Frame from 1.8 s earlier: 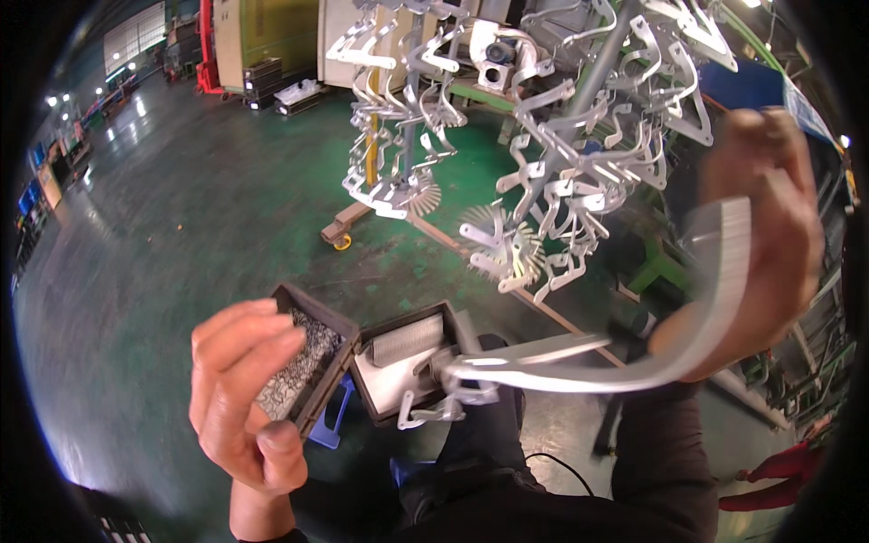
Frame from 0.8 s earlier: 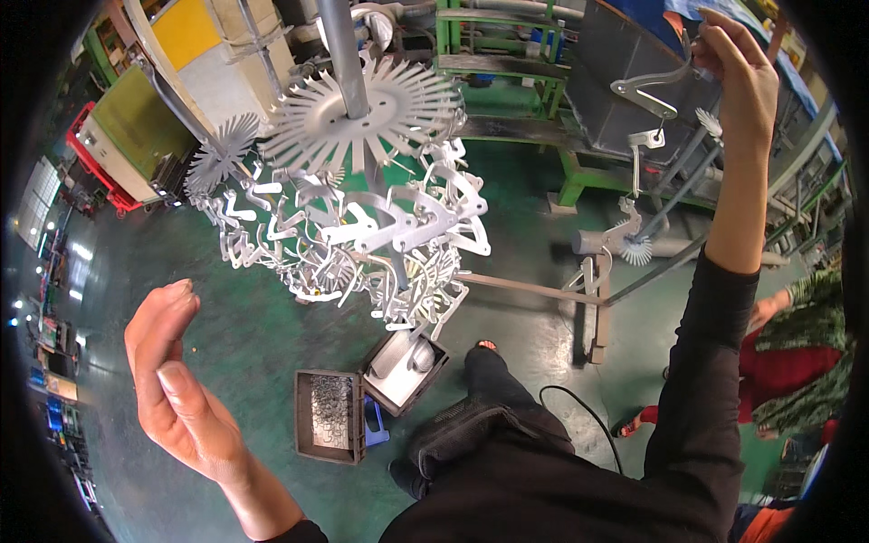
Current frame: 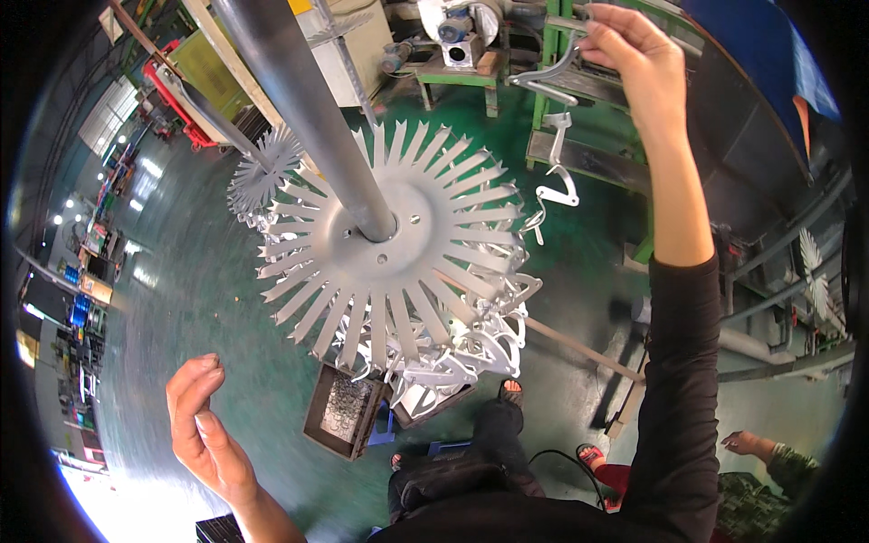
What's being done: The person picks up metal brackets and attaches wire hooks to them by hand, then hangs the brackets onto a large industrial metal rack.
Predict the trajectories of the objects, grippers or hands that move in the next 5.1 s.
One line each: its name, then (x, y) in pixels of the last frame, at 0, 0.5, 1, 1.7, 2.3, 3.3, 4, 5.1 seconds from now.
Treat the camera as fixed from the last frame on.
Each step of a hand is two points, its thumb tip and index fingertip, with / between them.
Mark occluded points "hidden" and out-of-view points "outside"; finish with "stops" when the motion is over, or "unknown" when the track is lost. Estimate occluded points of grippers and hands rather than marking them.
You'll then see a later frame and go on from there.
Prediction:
chain of linked metal brackets: (557, 122) (443, 123) (421, 133) hidden hidden hidden hidden hidden
left hand: (200, 411)/(214, 376) (216, 406)/(231, 381) (219, 414)/(234, 390) (224, 422)/(236, 399) (225, 409)/(237, 388) (226, 424)/(239, 401) (217, 461)/(228, 439) (348, 428)/(348, 423)
right hand: (596, 26)/(591, 13) (474, 80)/(468, 71) (428, 124)/(433, 101) (434, 134)/(445, 112) (434, 130)/(449, 108) (431, 125)/(433, 115) (579, 259)/(573, 254) (453, 376)/(452, 377)

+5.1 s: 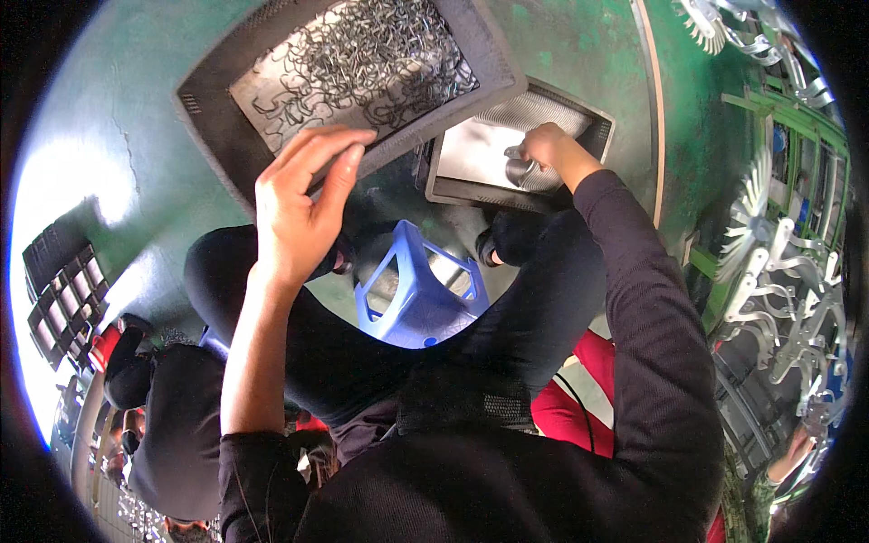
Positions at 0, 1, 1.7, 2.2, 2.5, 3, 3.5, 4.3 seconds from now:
stack of curved metal brackets: (520, 166) (525, 227) (156, 272) (161, 252) (164, 256) (163, 259) (166, 257) (276, 281)
small wire hook: hidden hidden hidden hidden hidden hidden (335, 97) (310, 231)
left hand: (354, 153)/(364, 137) (440, 291)/(426, 258) (126, 301)/(124, 270) (129, 287)/(128, 243) (134, 293)/(133, 247) (134, 298)/(129, 255) (137, 298)/(132, 252) (311, 298)/(300, 274)
right hand: (540, 166)/(530, 161) (509, 215)/(512, 205) (341, 72)/(317, 57) (370, 43)/(354, 40) (351, 106)/(333, 99) (343, 40)/(335, 36) (345, 97)/(352, 91) (301, 215)/(300, 175)

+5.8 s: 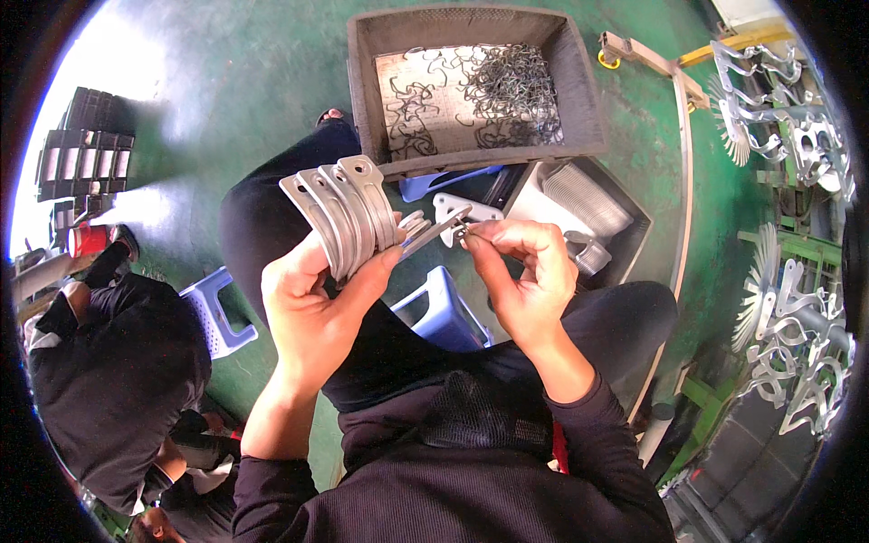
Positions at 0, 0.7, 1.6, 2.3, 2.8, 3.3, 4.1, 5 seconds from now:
stack of curved metal brackets: (350, 217) (369, 199) (403, 225) (441, 197) (429, 159) (414, 163) stops
left hand: (387, 255)/(387, 226) (394, 241)/(393, 213) (405, 255)/(409, 227) (435, 215)/(437, 198) (437, 187)/(423, 167) (425, 189)/(414, 167) stops
right hand: (477, 244)/(498, 233) (476, 237)/(497, 226) (498, 89)/(494, 84) (654, 280)/(662, 266) (622, 278)/(641, 265) (621, 283)/(638, 272) unknown

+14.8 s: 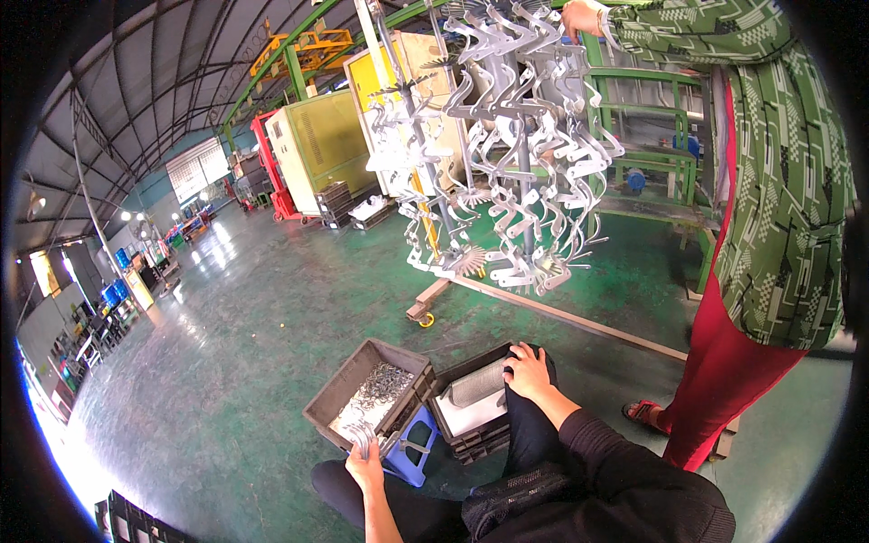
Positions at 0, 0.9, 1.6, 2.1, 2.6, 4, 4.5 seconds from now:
small wire hook: hidden hidden hidden hidden (394, 392) (353, 411) (354, 411)
left hand: (374, 442)/(369, 439) (375, 444)/(370, 440) (368, 451)/(365, 449) (373, 460)/(366, 452) (371, 459)/(365, 451) (374, 452)/(367, 444) (377, 454)/(370, 445)
right hand: (505, 377)/(505, 366) (506, 380)/(506, 370) (415, 377)/(406, 376) (381, 391)/(368, 388) (397, 391)/(395, 390) (360, 409)/(359, 413) (360, 412)/(362, 416)

